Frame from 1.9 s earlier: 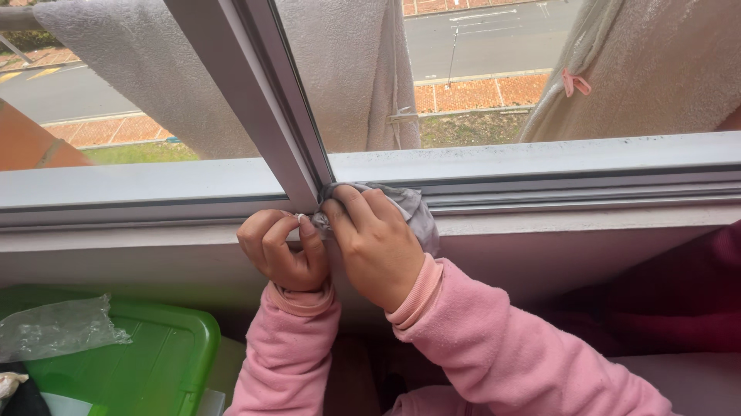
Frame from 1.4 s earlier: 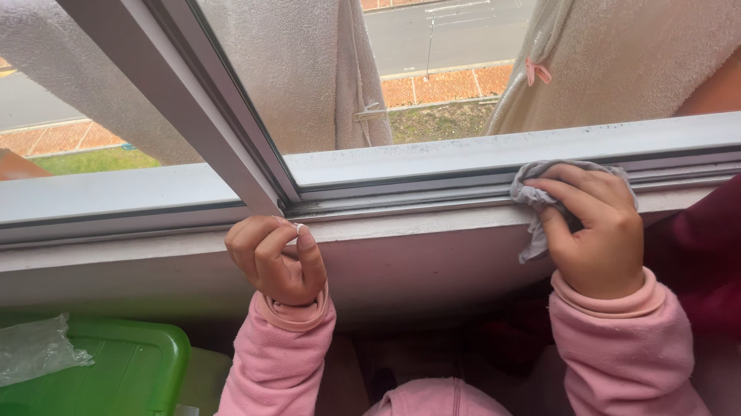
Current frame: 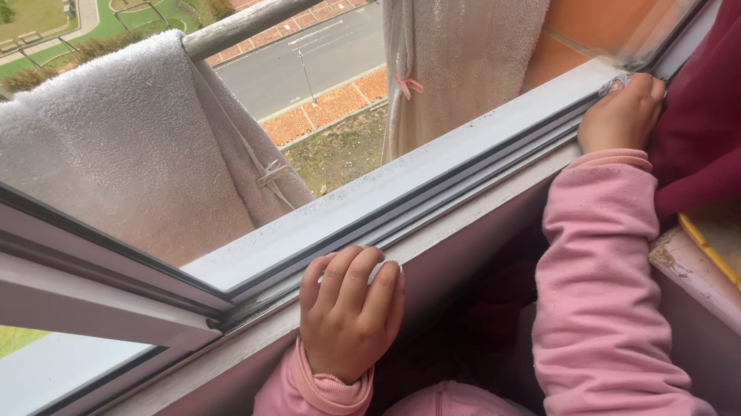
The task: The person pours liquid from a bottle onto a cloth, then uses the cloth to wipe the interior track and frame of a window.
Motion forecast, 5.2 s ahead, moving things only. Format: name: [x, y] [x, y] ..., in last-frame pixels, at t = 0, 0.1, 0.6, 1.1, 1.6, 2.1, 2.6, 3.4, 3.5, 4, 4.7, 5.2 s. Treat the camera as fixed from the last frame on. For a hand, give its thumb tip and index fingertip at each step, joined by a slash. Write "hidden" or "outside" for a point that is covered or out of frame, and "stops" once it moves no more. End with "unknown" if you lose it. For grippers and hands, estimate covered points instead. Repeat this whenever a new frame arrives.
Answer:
gray cleaning cloth: [616, 84] [623, 76] [596, 100] [610, 81] [549, 125] [392, 251] outside outside outside [499, 385] [238, 306] [428, 211]
left hand: [398, 270]/[391, 260] [398, 269]/[393, 258] [391, 268]/[386, 258] [396, 272]/[392, 262] [394, 275]/[391, 267] [320, 362]/[337, 352] outside outside outside outside outside [268, 369]/[255, 370]
right hand: [618, 92]/[622, 88] [625, 81]/[632, 77] [576, 114]/[575, 116] [614, 87]/[610, 83] [511, 152]/[509, 140] [338, 291]/[319, 263] [289, 376]/[257, 360] outside outside [547, 389]/[493, 342] [227, 383]/[202, 344] [421, 247]/[420, 233]

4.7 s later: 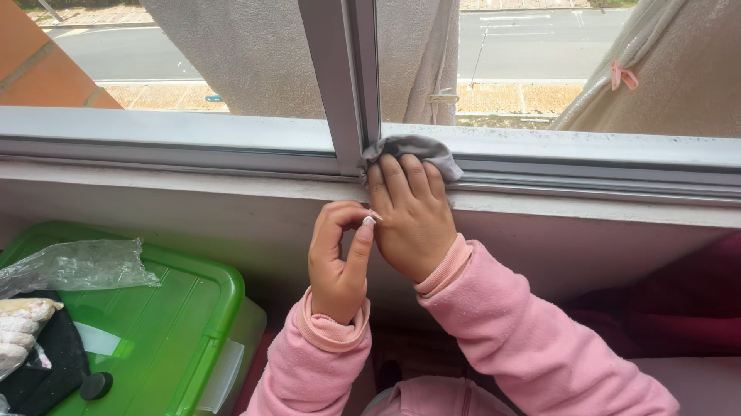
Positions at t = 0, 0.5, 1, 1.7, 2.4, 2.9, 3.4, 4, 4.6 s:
gray cleaning cloth: [412, 153] [589, 165] [459, 155] [685, 168] [622, 168] [487, 161] [566, 164] outside outside
left hand: [371, 228]/[374, 222] [413, 202]/[409, 194] [399, 177]/[395, 168] [396, 180]/[392, 174] [394, 178]/[392, 173] [398, 188]/[396, 184] [429, 184]/[426, 181] [580, 211]/[588, 198] [589, 203]/[606, 188]
right hand: [375, 201]/[377, 164] [563, 194]/[568, 183] [424, 194]/[426, 169] [632, 193]/[635, 185] [596, 179]/[597, 177] [442, 200]/[451, 175] [558, 195]/[544, 173] outside outside

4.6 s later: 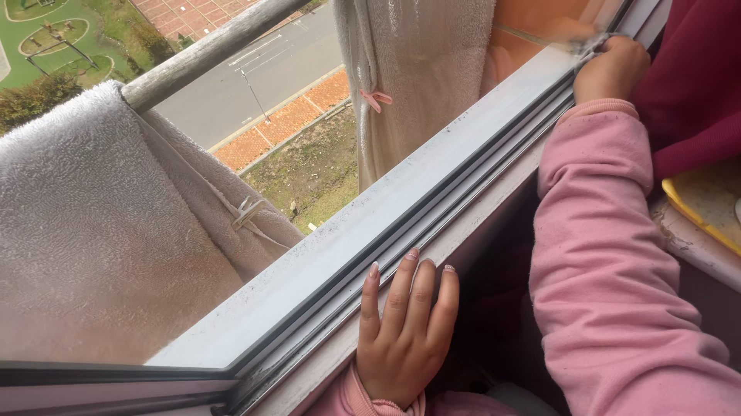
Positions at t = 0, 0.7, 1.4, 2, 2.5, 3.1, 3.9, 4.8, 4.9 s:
gray cleaning cloth: [593, 46] [517, 120] [261, 399] outside outside [369, 415] outside [392, 272] [384, 264]
left hand: [444, 290]/[445, 265] [448, 292]/[451, 265] outside outside outside outside outside outside outside
right hand: [597, 53]/[591, 42] [524, 137]/[513, 127] [295, 383]/[258, 366] [332, 359]/[288, 388] [377, 328]/[336, 320] [404, 311]/[378, 289] [409, 347]/[381, 315] [406, 290]/[404, 277] [386, 292]/[380, 273]

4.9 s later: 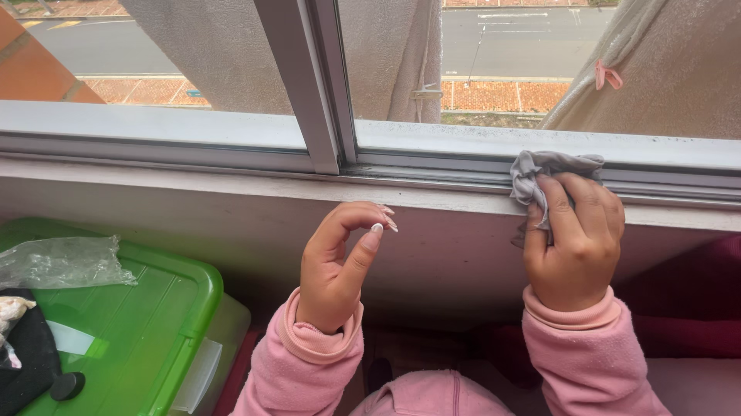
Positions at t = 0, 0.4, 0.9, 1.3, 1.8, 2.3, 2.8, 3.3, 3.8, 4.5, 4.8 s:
gray cleaning cloth: [549, 179] [381, 146] [646, 177] [459, 163] [556, 175] outside outside outside outside [435, 151] [401, 149]
left hand: [380, 233]/[388, 223] [357, 214]/[361, 204] [368, 180]/[366, 174] [325, 198]/[314, 194] [451, 183]/[456, 177] [563, 199]/[586, 184] [565, 200]/[579, 184] [560, 206]/[566, 189] [563, 213]/[572, 197] [432, 203]/[424, 205] [342, 212]/[331, 215]
right hand: [531, 202]/[540, 184] [358, 190]/[365, 148] [654, 180]/[648, 175] [451, 183]/[458, 164] [573, 199]/[563, 174] outside outside outside outside [415, 174]/[424, 158] [371, 182]/[380, 158]

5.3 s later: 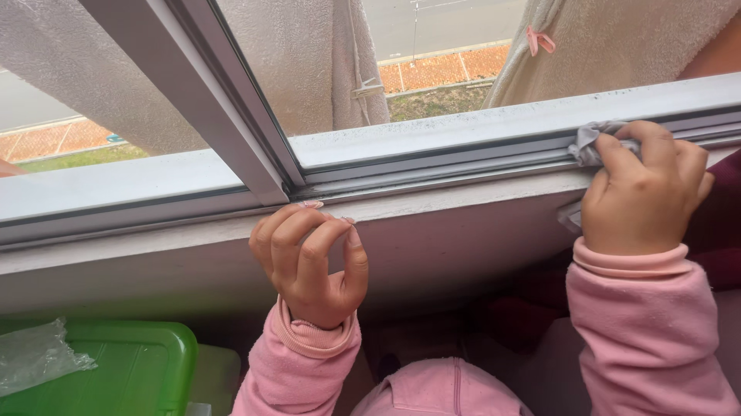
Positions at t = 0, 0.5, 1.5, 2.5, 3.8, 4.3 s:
gray cleaning cloth: [600, 143] [440, 163] outside [329, 195] [669, 134] [477, 160]
left hand: [349, 228]/[344, 223] [324, 216]/[320, 215] [430, 217]/[443, 208] [281, 260]/[281, 264] [353, 236]/[357, 231] [412, 222]/[417, 214]
right hand: [602, 168]/[589, 156] [428, 181]/[429, 169] outside/[731, 120] [336, 224]/[324, 198] [655, 166]/[651, 150] [478, 202]/[475, 169]

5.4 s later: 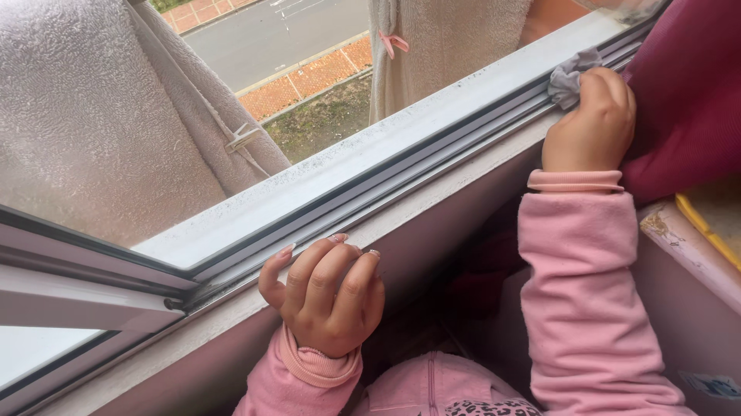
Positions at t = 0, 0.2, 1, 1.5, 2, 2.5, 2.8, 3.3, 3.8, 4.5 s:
gray cleaning cloth: [572, 76] [598, 60] [362, 262] [363, 297] [482, 222] [436, 175] [235, 273] [374, 213] [383, 322] [381, 308]
left hand: [363, 258]/[375, 255] [365, 260]/[374, 256] [278, 325]/[257, 307] [306, 320]/[297, 297] [336, 304]/[337, 296] [179, 328]/[167, 335] [162, 338]/[152, 346] [150, 345]/[140, 358] [321, 326]/[307, 302] [314, 278]/[308, 259]
right hand: [591, 110]/[579, 86] [614, 90]/[604, 69] [381, 221]/[353, 202] [387, 239]/[342, 234] [502, 197]/[490, 183] [440, 186]/[440, 175] [261, 294]/[241, 286] [384, 233]/[380, 226] [379, 260]/[358, 236] [399, 279]/[396, 257]

